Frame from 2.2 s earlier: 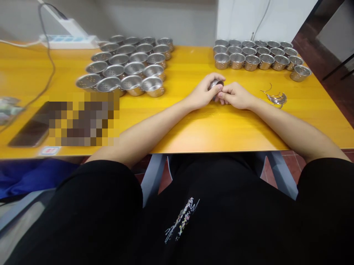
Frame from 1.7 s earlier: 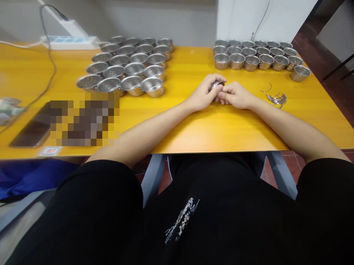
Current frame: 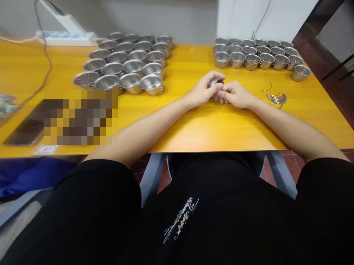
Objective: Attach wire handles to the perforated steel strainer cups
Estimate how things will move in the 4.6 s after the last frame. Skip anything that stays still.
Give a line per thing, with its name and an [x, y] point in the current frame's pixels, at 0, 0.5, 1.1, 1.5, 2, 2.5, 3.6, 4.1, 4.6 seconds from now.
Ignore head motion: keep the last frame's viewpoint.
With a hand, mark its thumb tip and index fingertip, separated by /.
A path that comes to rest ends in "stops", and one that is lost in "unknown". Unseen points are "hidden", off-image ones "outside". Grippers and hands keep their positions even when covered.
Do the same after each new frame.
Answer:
left hand: [223, 84]/[222, 80] [223, 84]/[223, 80] [224, 86]/[222, 79] [223, 86]/[222, 80] [222, 103]/[222, 79] [223, 106]/[222, 80] [221, 96]/[224, 80] [229, 87]/[223, 80] unknown
right hand: [210, 92]/[216, 100] [215, 92]/[216, 101] [210, 93]/[216, 101] [211, 91]/[216, 100] [220, 84]/[220, 97] [218, 83]/[225, 99] [216, 86]/[220, 101] [213, 92]/[216, 101] [208, 88]/[214, 102]

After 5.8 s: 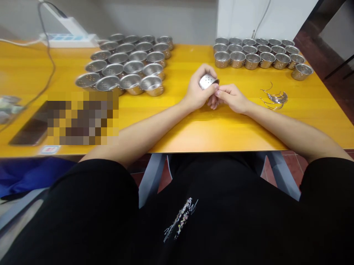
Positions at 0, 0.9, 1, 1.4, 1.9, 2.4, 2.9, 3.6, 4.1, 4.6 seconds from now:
perforated steel strainer cup: [208, 82] [208, 84] [208, 84] [208, 84] [209, 85] [210, 85] [212, 82] [214, 84] stops
left hand: [219, 87]/[213, 78] [218, 86]/[214, 79] [217, 86]/[213, 79] [216, 85]/[217, 80] [221, 87]/[216, 81] [221, 89]/[215, 80] [220, 96]/[215, 74] [219, 100]/[222, 75] [221, 103]/[224, 77] [221, 97]/[221, 74]
right hand: [213, 90]/[213, 103] [212, 87]/[214, 102] [213, 88]/[214, 102] [214, 86]/[216, 100] [215, 85]/[216, 98] [215, 88]/[214, 100] [219, 80]/[218, 79] [210, 95]/[216, 96] [220, 88]/[219, 86] [218, 86]/[223, 84]

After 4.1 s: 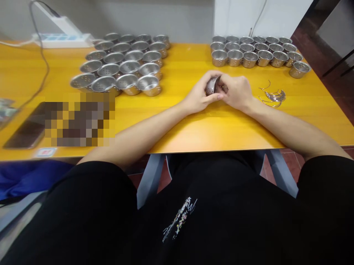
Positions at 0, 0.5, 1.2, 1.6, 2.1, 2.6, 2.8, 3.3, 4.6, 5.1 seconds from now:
left hand: [219, 102]/[222, 76] [219, 97]/[219, 73] [219, 102]/[221, 76] [219, 102]/[221, 77] [220, 99]/[220, 75] [219, 95]/[218, 73] [218, 93]/[217, 73] [219, 98]/[220, 75] [218, 95]/[218, 74] [220, 95]/[220, 74]
right hand: [218, 87]/[217, 85] [215, 85]/[221, 83] [208, 98]/[217, 98] [207, 98]/[219, 97] [216, 88]/[224, 87] [213, 92]/[221, 88] [209, 96]/[218, 95] [207, 96]/[220, 99] [209, 96]/[219, 98] [216, 88]/[223, 90]

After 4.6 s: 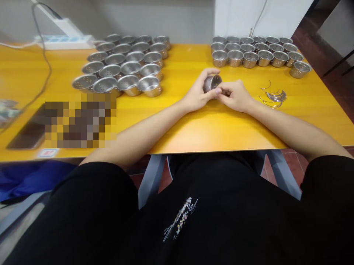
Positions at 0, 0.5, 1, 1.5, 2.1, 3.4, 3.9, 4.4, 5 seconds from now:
perforated steel strainer cup: [212, 83] [214, 83] [213, 81] [212, 83] [212, 82] [228, 76] [281, 65] [281, 70] [281, 70]
thin curved wire handle: hidden [223, 84] [223, 81] [219, 86] [223, 81] [233, 73] hidden hidden hidden
left hand: [218, 95]/[219, 74] [221, 96]/[220, 74] [219, 93]/[217, 71] [217, 98]/[219, 76] [222, 93]/[219, 74] [218, 81]/[216, 74] [216, 88]/[215, 76] [218, 93]/[218, 78] [171, 75]/[155, 73]
right hand: [210, 96]/[219, 98] [217, 89]/[223, 90] [214, 83]/[223, 85] [204, 95]/[219, 97] [214, 83]/[221, 80] [228, 74]/[232, 74] [291, 61]/[291, 56] [298, 53]/[297, 48] [290, 58]/[281, 55]

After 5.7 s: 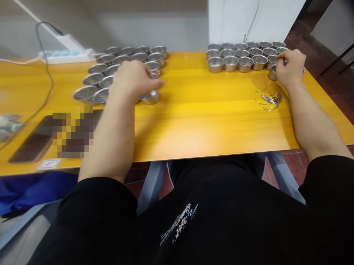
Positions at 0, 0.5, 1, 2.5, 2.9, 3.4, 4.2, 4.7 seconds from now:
perforated steel strainer cup: [151, 96] [188, 97] [200, 102] [205, 97] [207, 98] stops
thin curved wire handle: [264, 88] [264, 88] [262, 90] [224, 86] [221, 90] [217, 93] [214, 96] [215, 94]
left hand: [165, 86]/[153, 83] [189, 106]/[192, 101] [197, 117]/[201, 88] [213, 113]/[212, 89] [214, 114]/[213, 90] [215, 114]/[215, 90] [215, 114]/[215, 90] [214, 113]/[218, 86]
right hand: [281, 62]/[272, 61] [268, 60]/[259, 59] [266, 88]/[264, 87] [220, 68]/[229, 88] [216, 77]/[228, 94] [214, 88]/[226, 103] [210, 92]/[223, 106] [214, 93]/[223, 105]

